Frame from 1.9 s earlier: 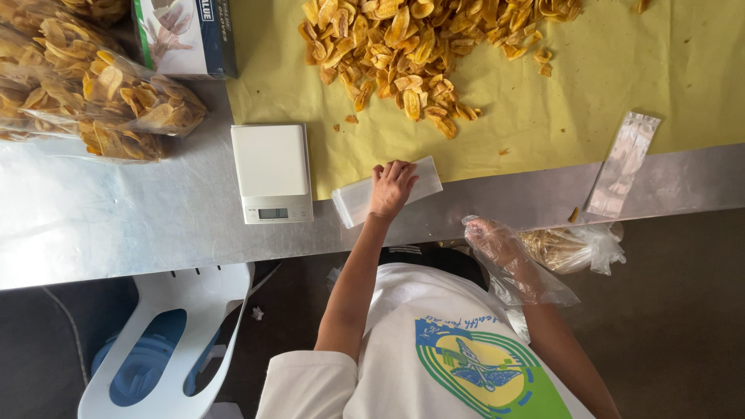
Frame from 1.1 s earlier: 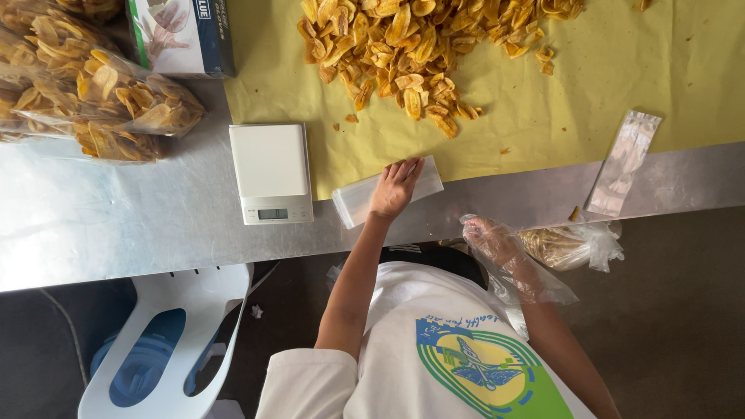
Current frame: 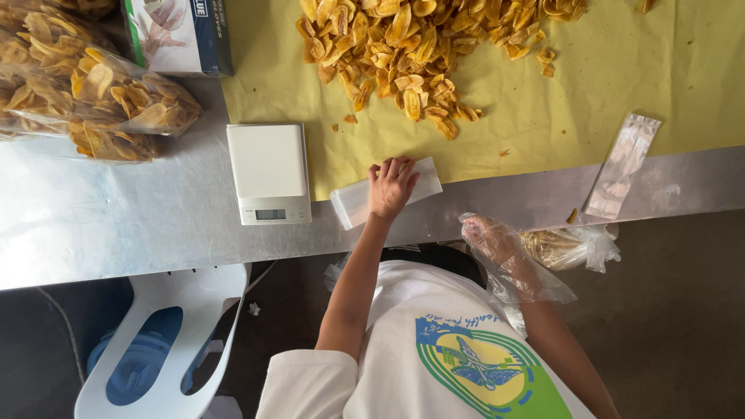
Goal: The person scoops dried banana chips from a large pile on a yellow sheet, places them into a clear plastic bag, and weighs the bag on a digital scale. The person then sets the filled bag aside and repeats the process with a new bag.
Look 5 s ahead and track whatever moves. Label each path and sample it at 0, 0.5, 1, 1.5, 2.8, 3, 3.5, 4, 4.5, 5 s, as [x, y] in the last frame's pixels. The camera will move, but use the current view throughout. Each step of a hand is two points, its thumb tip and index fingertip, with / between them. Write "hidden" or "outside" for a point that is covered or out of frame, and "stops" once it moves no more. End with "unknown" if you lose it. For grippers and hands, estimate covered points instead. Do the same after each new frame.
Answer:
clear plastic bag: [387, 192] [386, 192] [387, 191] [411, 178] [419, 142] [332, 161] [336, 83] [367, 9] [424, 20] [450, 13]
handful of banana chips: hidden hidden hidden hidden hidden hidden hidden [433, 16] outside outside
left hand: [417, 176]/[413, 159] [410, 178]/[416, 171] [423, 192]/[412, 190] [435, 157]/[436, 164] [454, 171]/[456, 163] [384, 135]/[391, 136] [322, 100]/[329, 90] [347, 68]/[334, 10] [416, 54]/[406, 3] [446, 35]/outside
right hand: [466, 232]/[465, 220] [462, 230]/[462, 218] [457, 184]/[448, 183] [426, 170]/[422, 166] [432, 106]/[416, 107] [455, 139]/[438, 141] [457, 38]/[428, 43] [475, 8]/outside outside outside

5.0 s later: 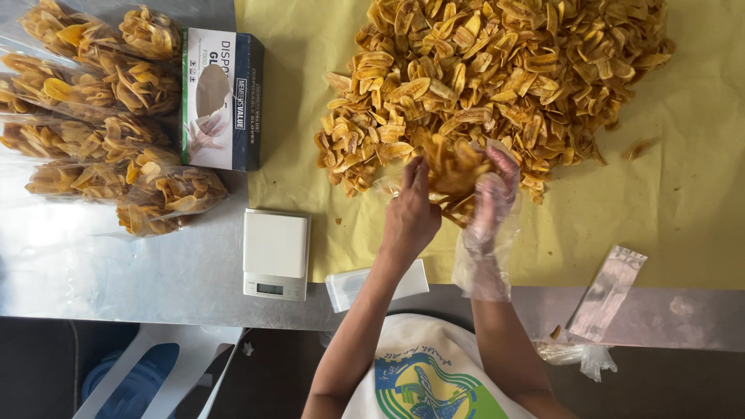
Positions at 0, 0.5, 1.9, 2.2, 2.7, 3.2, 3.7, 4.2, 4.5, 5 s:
clear plastic bag: [433, 196] [449, 198] [433, 216] [385, 233] [268, 258] [267, 263] stops
handful of banana chips: [456, 172] [451, 196] hidden hidden hidden hidden hidden hidden hidden hidden
small handful of banana chips: hidden hidden hidden hidden hidden [445, 171] [442, 172] [251, 262] [255, 282] hidden
left hand: [430, 207]/[423, 159] [418, 223]/[428, 174] [409, 240]/[405, 197] [366, 253]/[362, 212] [245, 293]/[241, 258] [249, 290]/[242, 266] [225, 320]/[213, 303] [232, 356]/[219, 340] [242, 359]/[228, 343] [247, 356]/[235, 341]
right hand: [492, 175]/[490, 145] [614, 185]/[598, 177] [524, 182]/[515, 174] [528, 200]/[546, 188] [529, 178]/[561, 166] [437, 187]/[451, 157] [422, 191]/[433, 172] [249, 279]/[255, 256] [245, 287]/[247, 273] [422, 234]/[422, 213]

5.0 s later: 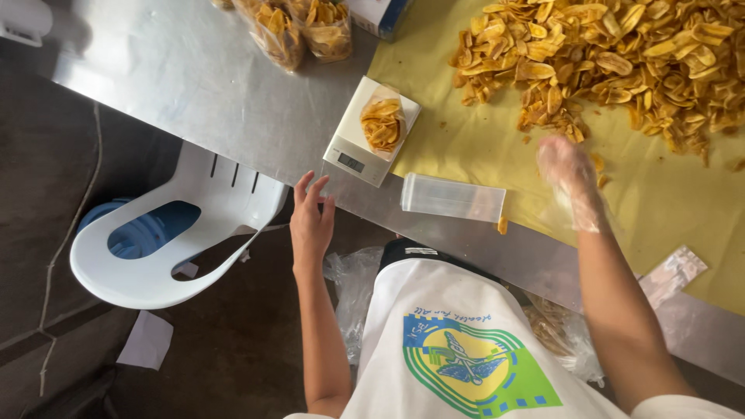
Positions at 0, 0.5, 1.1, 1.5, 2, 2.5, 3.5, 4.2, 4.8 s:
clear plastic bag: [383, 123] [383, 123] [379, 127] [271, 25] outside outside hidden hidden hidden
single banana chip: [503, 225] [505, 231] [508, 247] hidden hidden hidden hidden hidden hidden
left hand: [331, 200]/[326, 180] [349, 198]/[345, 178] [370, 152]/[370, 130] [233, 5]/outside outside [304, 32]/[313, 18] [462, 219]/[459, 211] [466, 207]/[469, 193] [461, 226]/[460, 212]
right hand: [539, 155]/[538, 142] [498, 231]/[505, 223] [490, 146]/[490, 134] [492, 156]/[496, 146] [499, 221]/[528, 220] [511, 231]/[515, 233] [550, 222]/[550, 218] [541, 239]/[539, 232] [534, 240]/[533, 233]

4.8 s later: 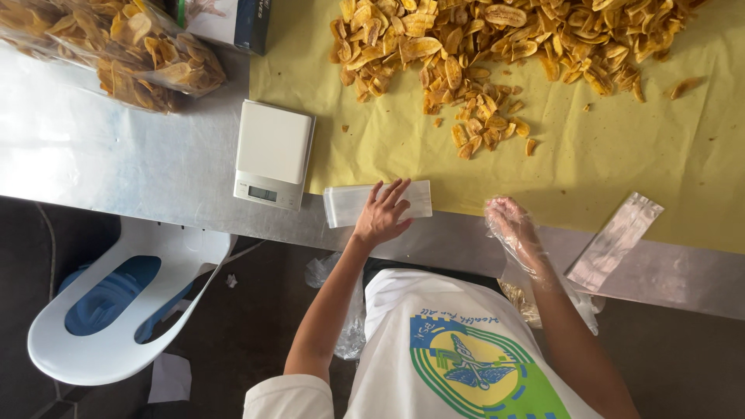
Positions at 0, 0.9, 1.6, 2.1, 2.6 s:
clear plastic bag: [378, 203] [379, 202] [413, 205] [490, 179] [444, 114]
left hand: [410, 222]/[404, 208] [410, 200]/[417, 191] [421, 186]/[428, 177] [487, 225]/[511, 203] [434, 127]/[447, 101]
right hand: [492, 212]/[491, 204] [480, 216]/[481, 208] [438, 175]/[432, 172] [487, 124]/[472, 116] [610, 99]/[599, 96]

